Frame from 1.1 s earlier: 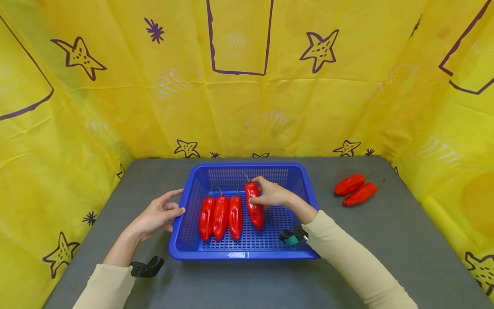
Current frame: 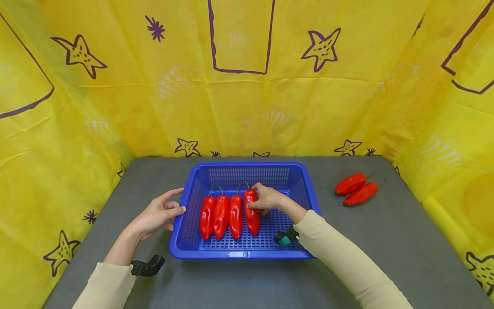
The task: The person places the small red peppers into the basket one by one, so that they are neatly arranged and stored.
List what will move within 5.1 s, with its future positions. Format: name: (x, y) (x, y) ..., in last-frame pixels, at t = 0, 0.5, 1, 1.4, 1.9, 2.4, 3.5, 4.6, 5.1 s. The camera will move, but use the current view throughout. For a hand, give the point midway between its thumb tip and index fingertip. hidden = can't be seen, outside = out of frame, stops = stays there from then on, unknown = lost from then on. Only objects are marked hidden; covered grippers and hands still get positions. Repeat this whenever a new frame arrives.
right hand: (247, 200) (247, 202) (247, 204) (246, 204) (248, 197) (248, 191) (274, 174) (324, 164) (347, 167)

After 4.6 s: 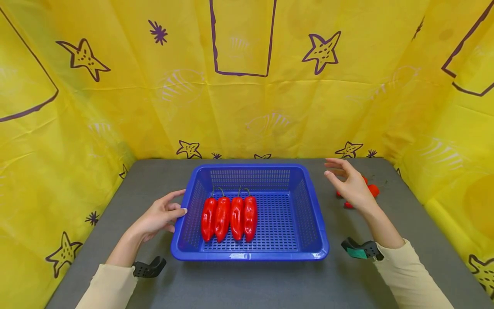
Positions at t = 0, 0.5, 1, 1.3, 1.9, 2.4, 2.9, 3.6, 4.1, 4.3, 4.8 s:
right hand: (325, 166) (348, 169) (368, 172) (374, 177) (380, 185) (378, 190) (374, 190) stops

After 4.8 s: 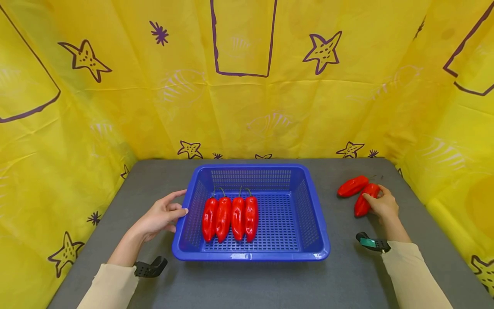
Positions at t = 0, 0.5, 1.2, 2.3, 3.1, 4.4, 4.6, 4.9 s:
small red pepper: (367, 199) (367, 196) (355, 183) (325, 173) (303, 178) (280, 191) (277, 193) (274, 198)
right hand: (373, 191) (376, 186) (360, 171) (326, 158) (302, 164) (276, 178) (272, 181) (269, 187)

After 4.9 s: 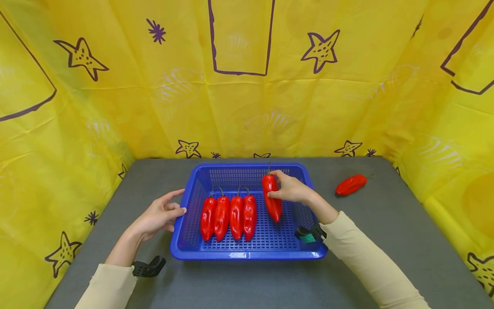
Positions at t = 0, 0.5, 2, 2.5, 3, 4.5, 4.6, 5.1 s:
small red pepper: (272, 197) (270, 202) (266, 211) (266, 213) (265, 214) stops
right hand: (267, 186) (264, 191) (260, 201) (260, 205) stops

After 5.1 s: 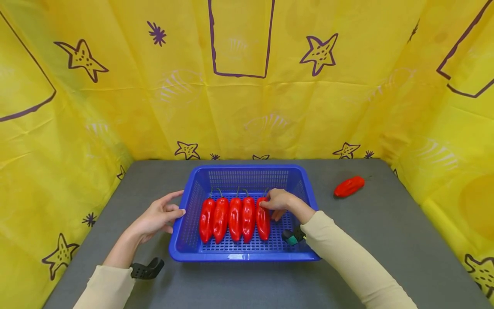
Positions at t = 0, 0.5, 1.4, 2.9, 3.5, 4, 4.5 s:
right hand: (260, 206) (263, 193) (289, 166) (358, 167) (362, 175) (360, 181) (359, 183)

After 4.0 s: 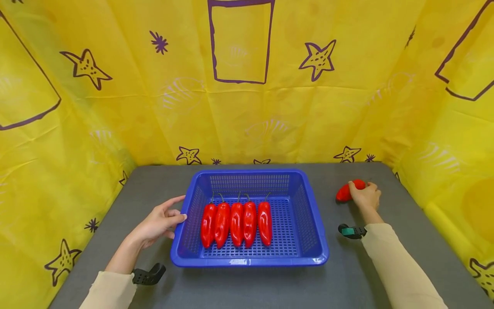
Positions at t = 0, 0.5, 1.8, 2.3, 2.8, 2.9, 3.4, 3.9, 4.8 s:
small red pepper: (350, 191) (350, 191) (352, 191) (351, 189) (346, 182) (345, 181) (338, 176) (328, 174) (306, 179)
right hand: (362, 184) (360, 186) (360, 185) (357, 182) (351, 174) (350, 172) (340, 166) (329, 162) (303, 166)

